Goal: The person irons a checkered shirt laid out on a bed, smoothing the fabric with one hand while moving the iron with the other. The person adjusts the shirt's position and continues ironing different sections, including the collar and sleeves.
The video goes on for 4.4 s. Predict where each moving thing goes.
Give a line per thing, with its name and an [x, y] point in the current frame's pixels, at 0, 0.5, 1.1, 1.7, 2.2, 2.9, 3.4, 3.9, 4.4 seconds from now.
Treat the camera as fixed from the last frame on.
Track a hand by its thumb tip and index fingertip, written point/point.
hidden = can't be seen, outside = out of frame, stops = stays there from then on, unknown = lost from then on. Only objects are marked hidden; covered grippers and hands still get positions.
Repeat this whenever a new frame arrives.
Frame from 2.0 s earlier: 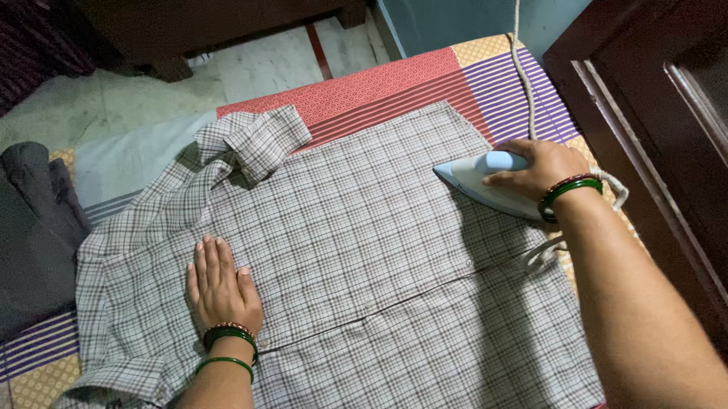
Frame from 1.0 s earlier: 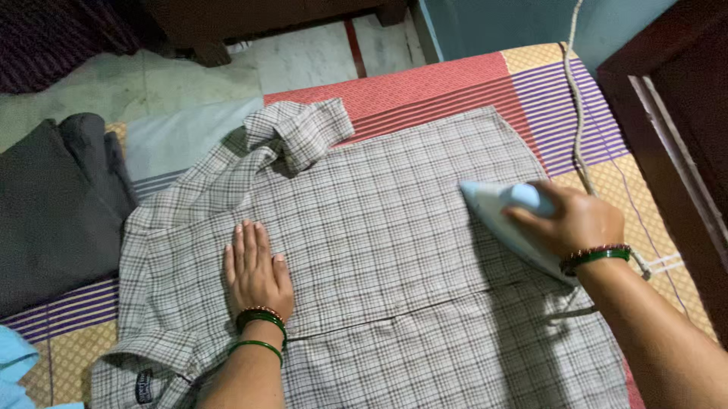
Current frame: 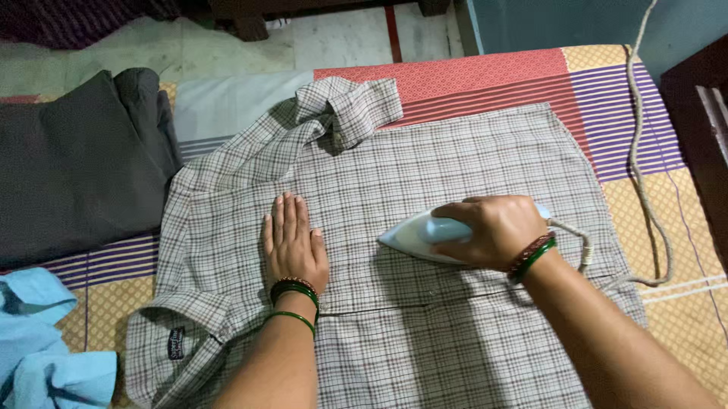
light blue and white electric iron: [455, 234] [395, 197] [383, 205] [377, 210] [363, 202] [412, 249] [438, 248] stops
left hand: [316, 228]/[297, 196] [316, 229]/[298, 196] [314, 229]/[297, 196] [315, 231]/[296, 197] [315, 230]/[296, 198] [312, 230]/[293, 197] [311, 229]/[292, 197] [311, 230]/[293, 198] [326, 257]/[299, 224]
right hand: [434, 248]/[440, 214] [364, 189]/[389, 172] [351, 196]/[374, 175] [341, 205]/[369, 184] [326, 196]/[352, 178] [388, 270]/[390, 230] [393, 354]/[360, 323] [366, 378]/[362, 329] [368, 380]/[361, 333]

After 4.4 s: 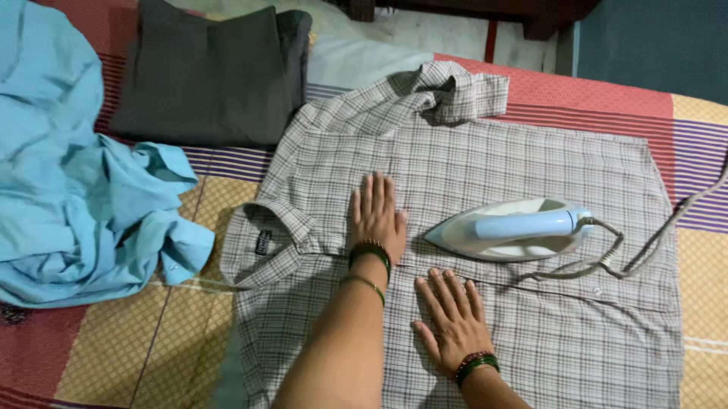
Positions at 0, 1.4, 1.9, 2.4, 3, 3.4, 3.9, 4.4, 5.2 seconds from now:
light blue and white electric iron: [512, 231] [512, 231] [485, 211] [377, 179] [372, 184] [304, 169] [519, 187] [443, 172] [464, 176]
left hand: [402, 211]/[387, 177] [404, 257]/[378, 218] [403, 258]/[372, 219] [402, 271]/[370, 235] [401, 263]/[371, 228] [397, 265]/[372, 228] [397, 262]/[369, 220] stops
right hand: [416, 321]/[422, 279] [497, 224]/[504, 199] [465, 210]/[483, 190] [342, 179]/[358, 157] [342, 189]/[351, 164] [286, 185]/[285, 148] [511, 176]/[531, 163] [418, 167]/[440, 147] [412, 144]/[427, 126]

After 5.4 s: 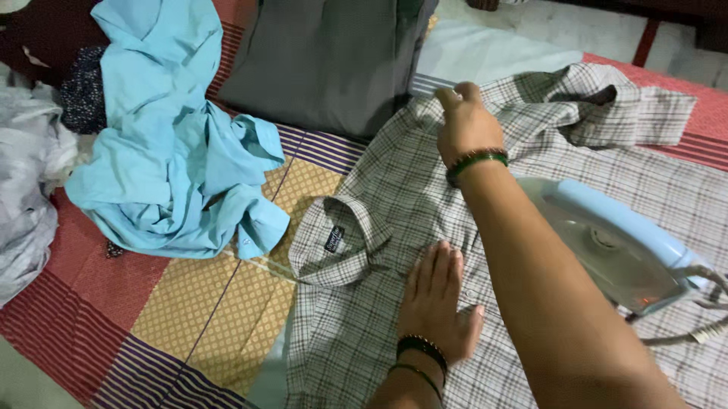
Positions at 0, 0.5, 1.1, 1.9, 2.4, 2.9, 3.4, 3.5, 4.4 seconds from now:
light blue and white electric iron: [603, 241] [603, 241] [603, 241] [603, 241] [603, 241] [603, 241] [603, 241] [595, 224] [525, 210]
left hand: [477, 305]/[451, 250] [478, 303]/[455, 247] [483, 294]/[452, 244] [473, 306]/[451, 242] [478, 292]/[454, 241] [475, 292]/[452, 242] stops
right hand: [447, 115]/[437, 95] [432, 99]/[428, 85] [374, 183]/[391, 138] [423, 347]/[425, 323] [450, 399]/[385, 361] [437, 389]/[396, 350] [540, 227]/[565, 182] [547, 208]/[563, 172] [496, 190]/[499, 167]

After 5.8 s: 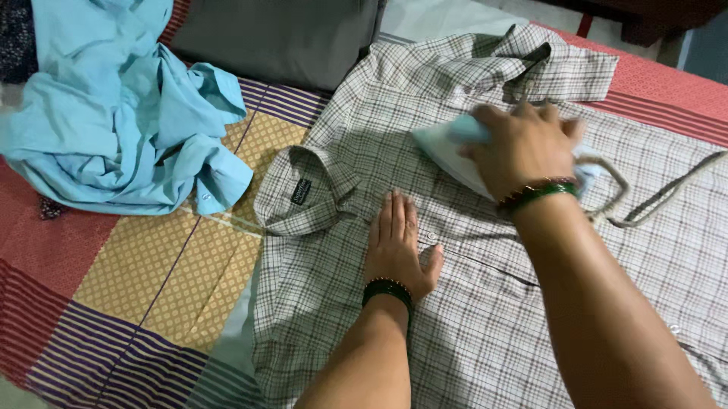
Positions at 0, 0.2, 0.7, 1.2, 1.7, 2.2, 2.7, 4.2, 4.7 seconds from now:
light blue and white electric iron: [500, 157] [508, 173] [488, 188] [407, 169] [366, 130] [427, 110] [701, 220] [428, 188] [594, 203]
left hand: [435, 248]/[405, 200] [435, 245]/[404, 198] [437, 242]/[403, 193] [436, 244]/[400, 193] [435, 241]/[401, 191] [434, 242]/[401, 192] [433, 240]/[402, 193] [440, 236]/[391, 190] [433, 236]/[402, 190]
right hand: [458, 153]/[472, 119] [477, 165]/[493, 131] [463, 179]/[482, 143] [380, 164]/[395, 141] [338, 134]/[346, 104] [410, 112]/[423, 55] [601, 220]/[621, 186] [401, 194]/[404, 165] [577, 219]/[562, 187]

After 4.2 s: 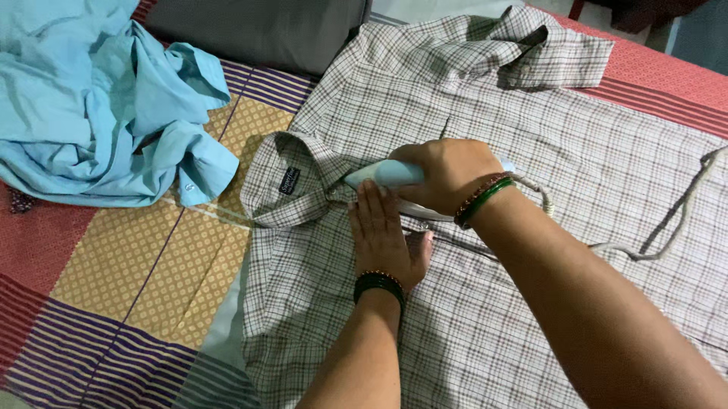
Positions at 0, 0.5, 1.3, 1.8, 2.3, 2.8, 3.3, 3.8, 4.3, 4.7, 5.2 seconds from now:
light blue and white electric iron: [419, 184] [584, 199] [527, 225] [523, 217] [512, 220] [477, 247] [509, 318] [390, 253] [540, 343] [660, 399] [440, 277]
left hand: [429, 232]/[380, 186] [423, 232]/[390, 185] [413, 227]/[386, 187] [409, 233]/[381, 190] [339, 203]/[353, 175] [342, 199]/[350, 177] [337, 197]/[346, 179] [334, 200]/[346, 189] [343, 198]/[342, 193] [346, 198]/[343, 188] [339, 199]/[340, 189]
right hand: [391, 190]/[393, 160] [566, 215]/[552, 183] [502, 259]/[475, 225] [502, 236]/[498, 196] [496, 245]/[488, 206] [455, 265]/[452, 226] [481, 305]/[514, 275] [346, 236]/[380, 220] [527, 325]/[571, 305] [644, 383]/[689, 355] [410, 276]/[437, 243]

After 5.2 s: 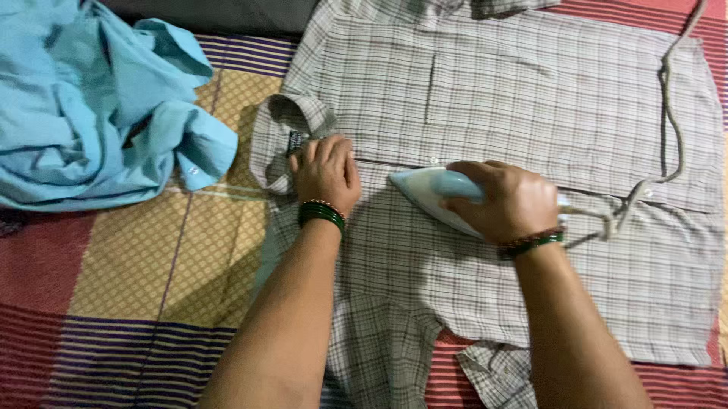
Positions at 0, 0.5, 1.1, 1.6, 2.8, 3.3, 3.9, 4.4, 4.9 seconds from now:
light blue and white electric iron: [466, 200] [386, 188] [345, 204] [317, 215] [494, 288] [422, 243] [398, 234] [430, 214] [550, 228]
left hand: [347, 156]/[346, 146] [275, 190]/[278, 163] [271, 176]/[259, 175] [270, 166]/[262, 165] [342, 224]/[324, 192] [343, 224]/[319, 186] [344, 224]/[307, 187] stops
right hand: [440, 206]/[456, 172] [353, 190]/[363, 162] [312, 208]/[323, 183] [279, 216]/[297, 196] [479, 300]/[471, 263] [395, 237]/[423, 211] [365, 236]/[387, 203] [403, 206]/[426, 177] [538, 221]/[553, 194]

